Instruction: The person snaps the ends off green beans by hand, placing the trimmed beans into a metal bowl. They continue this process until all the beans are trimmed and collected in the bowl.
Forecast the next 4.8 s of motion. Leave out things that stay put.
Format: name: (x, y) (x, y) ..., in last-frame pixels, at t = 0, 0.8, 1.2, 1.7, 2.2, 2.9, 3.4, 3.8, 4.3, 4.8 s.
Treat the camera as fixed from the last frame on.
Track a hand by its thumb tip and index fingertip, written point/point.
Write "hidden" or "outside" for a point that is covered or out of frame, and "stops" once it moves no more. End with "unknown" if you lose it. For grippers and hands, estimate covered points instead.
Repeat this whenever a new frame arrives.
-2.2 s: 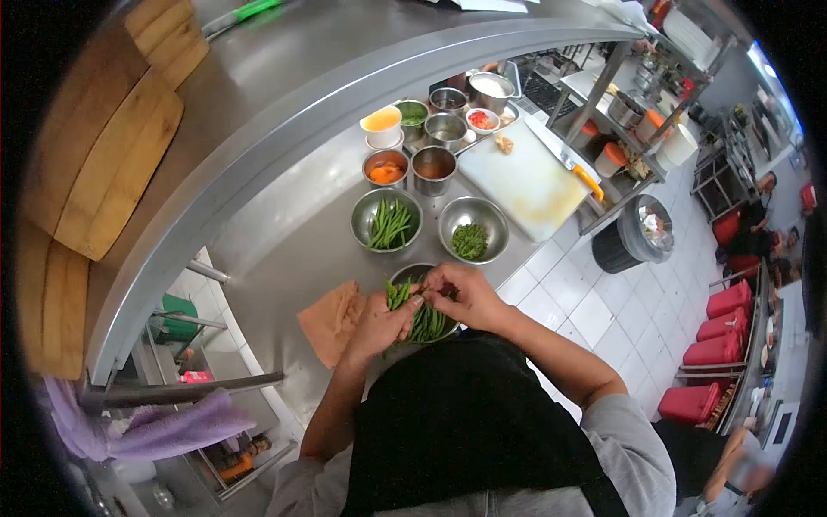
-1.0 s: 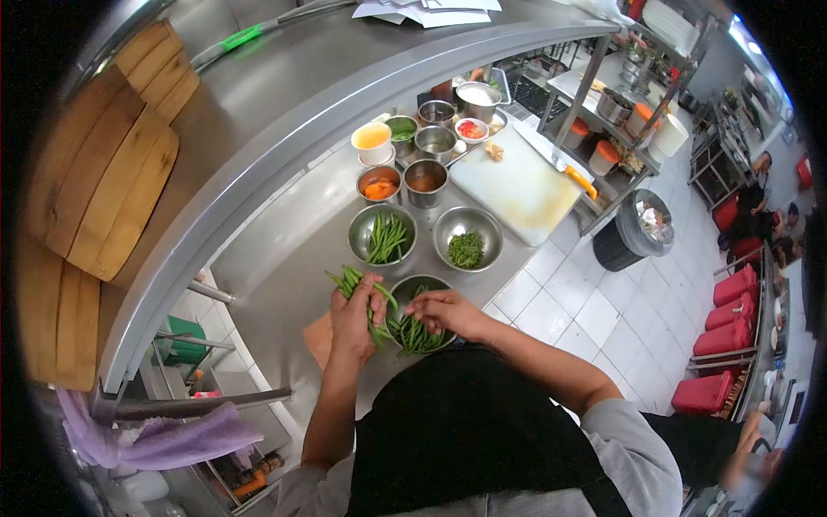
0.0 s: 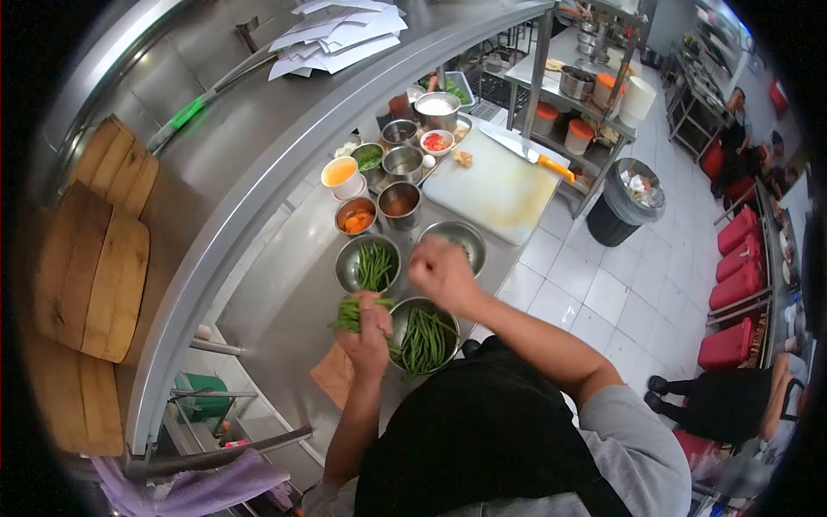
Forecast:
bunch of green beans: (357, 314) (377, 267) hidden hidden hidden hidden hidden hidden hidden hidden
bunch of green beans: hidden hidden hidden hidden (417, 322) (413, 342) (407, 336) (369, 329) stops
left hand: (372, 296)/(381, 292) (378, 254)/(376, 240) outside outside (409, 336)/(412, 322) (412, 347)/(409, 347) (406, 332)/(408, 336) (348, 314)/(355, 309) (359, 316)/(367, 311) (346, 319)/(353, 313)
right hand: (418, 263)/(420, 260) (460, 261)/(460, 259) (433, 336)/(418, 337) (422, 344)/(408, 336) (417, 330)/(411, 325) (434, 339)/(420, 332) (425, 308)/(427, 315) (426, 331)/(411, 334) (412, 350)/(408, 346) (414, 339)/(401, 347)

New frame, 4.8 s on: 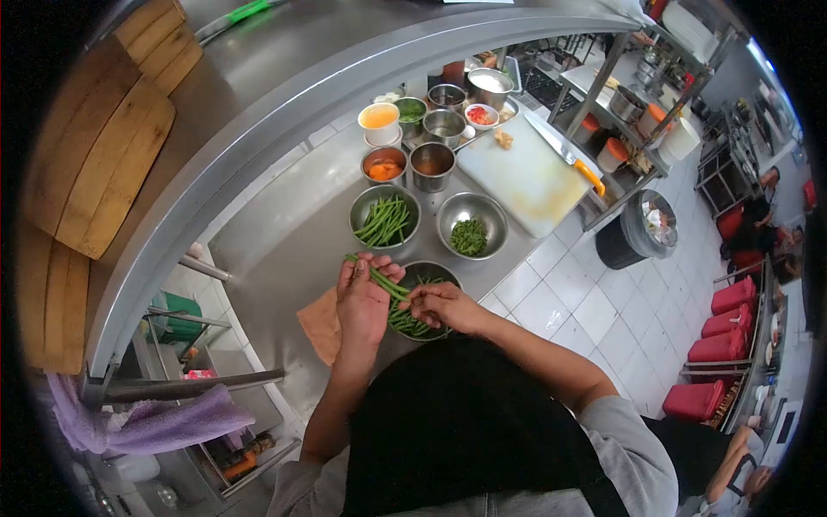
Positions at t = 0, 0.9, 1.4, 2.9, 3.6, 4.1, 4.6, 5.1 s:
bunch of green beans: (382, 280) (345, 309) (388, 293) (352, 289) (365, 297) (400, 292) (378, 288) (391, 299)
left hand: (359, 263)/(368, 258) (336, 290)/(342, 289) (394, 293)/(400, 289) (351, 280)/(363, 286) (378, 292)/(384, 293) (413, 300)/(406, 304) (390, 283)/(390, 293) (404, 292)/(399, 301)
right hand: (421, 301)/(406, 306) (397, 313)/(393, 307) (411, 284)/(411, 281) (420, 284)/(413, 292) (404, 295)/(403, 288) (425, 284)/(427, 281) (428, 298)/(418, 301) (420, 297)/(420, 302)

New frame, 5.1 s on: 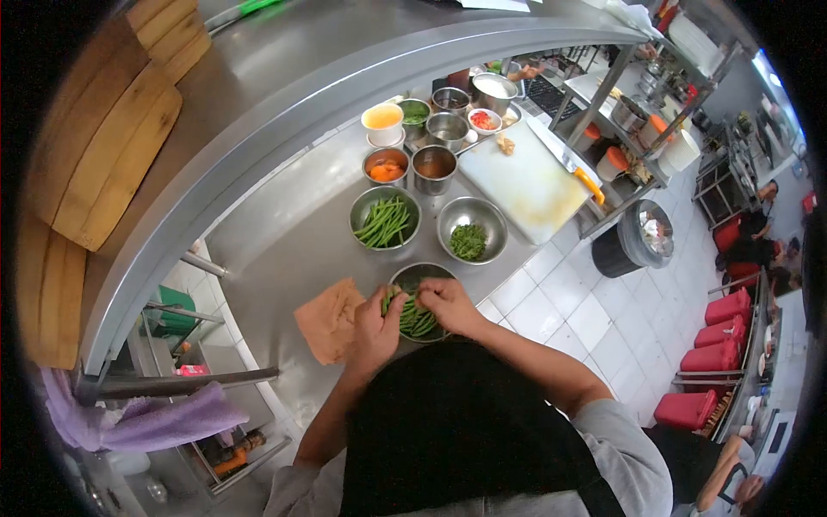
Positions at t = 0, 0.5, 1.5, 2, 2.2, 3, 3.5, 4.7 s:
bunch of green beans: (390, 301) (326, 316) (400, 294) (407, 303) (405, 307) (380, 314) (362, 294) (319, 295)
left hand: (403, 294)/(398, 303) (307, 288)/(320, 295) (418, 297)/(415, 293) (420, 309)/(409, 312) (415, 312)/(397, 316) (401, 315)/(398, 328) (360, 279)/(371, 290) (308, 276)/(323, 276)
right hand: (418, 300)/(418, 305) (476, 230)/(470, 216) (435, 293)/(426, 285) (437, 303)/(431, 292) (431, 310)/(431, 298) (437, 263)/(431, 264) (412, 314)/(401, 315) (467, 228)/(458, 222)

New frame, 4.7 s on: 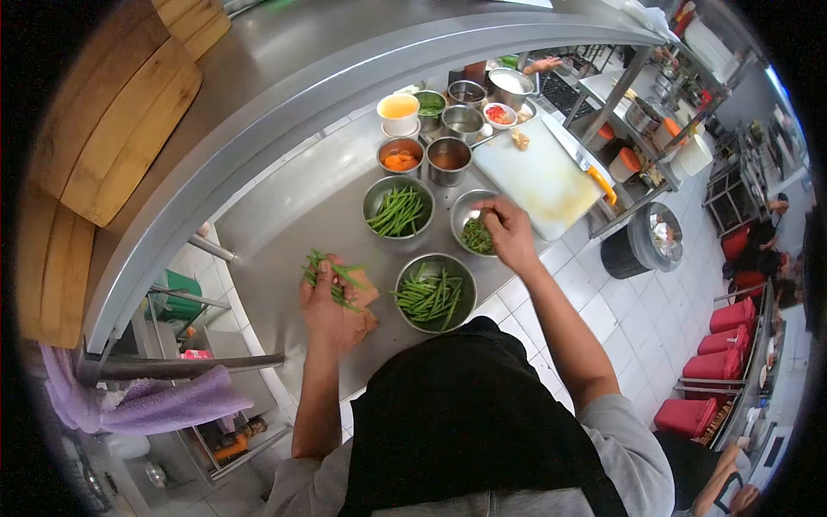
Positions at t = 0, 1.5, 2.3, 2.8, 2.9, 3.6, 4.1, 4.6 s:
bunch of green beans: (331, 280) (391, 283) (360, 295) (354, 302) (364, 301) (418, 294) (402, 296) (376, 277)
left hand: (321, 261)/(336, 262) (410, 282)/(408, 290) (370, 280)/(385, 283) (356, 285)/(365, 291) (376, 286)/(381, 291) (426, 298)/(419, 296) (415, 298)/(406, 301) (390, 268)/(397, 277)
right hand: (481, 220)/(472, 213) (461, 252)/(457, 251) (445, 248)/(435, 256) (407, 290)/(410, 282) (410, 286)/(412, 278) (436, 293)/(440, 285) (439, 289)/(427, 286) (429, 296)/(420, 301)

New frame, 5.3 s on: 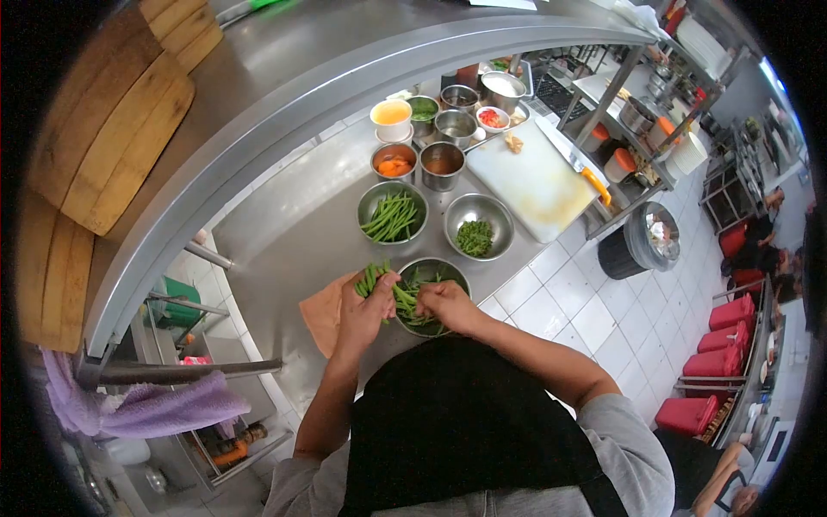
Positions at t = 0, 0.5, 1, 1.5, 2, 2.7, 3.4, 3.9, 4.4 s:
bunch of green beans: (376, 284) (378, 283) (334, 293) (362, 290) (382, 285) (425, 306) (446, 291) (434, 286) (376, 198)
left hand: (391, 274)/(397, 280) (387, 273)/(394, 275) (324, 273)/(335, 274) (379, 285)/(381, 292) (396, 281)/(391, 279) (430, 310)/(423, 303) (443, 283)/(442, 292) (427, 278)/(431, 286) (386, 199)/(386, 202)
right hand: (420, 299)/(416, 308) (418, 301)/(406, 308) (482, 205)/(474, 203) (410, 279)/(421, 278) (424, 280)/(425, 269) (444, 307)/(447, 297) (466, 320)/(457, 318) (490, 282)/(486, 284) (498, 249)/(505, 225)

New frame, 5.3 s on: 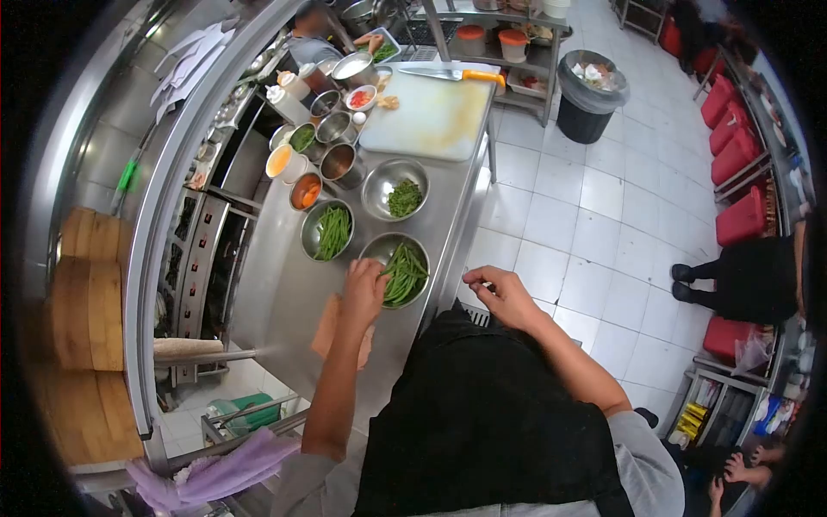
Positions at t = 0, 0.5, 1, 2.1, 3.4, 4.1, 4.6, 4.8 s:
bunch of green beans: hidden (386, 282) (388, 293) (375, 287) (363, 284) (397, 268) (387, 297) (392, 303)
left hand: (388, 276)/(386, 269) (383, 291)/(380, 286) (385, 301)/(388, 299) (367, 281)/(373, 278) (357, 281)/(361, 274) (400, 274)/(389, 271) (388, 305)/(382, 305) (393, 314)/(385, 314)
right hand: (478, 289)/(468, 279) (405, 285)/(398, 273) (419, 257)/(413, 261) (412, 303)/(406, 307) (425, 285)/(415, 290) (516, 249)/(504, 262) (421, 279)/(415, 276) (421, 301)/(411, 294)

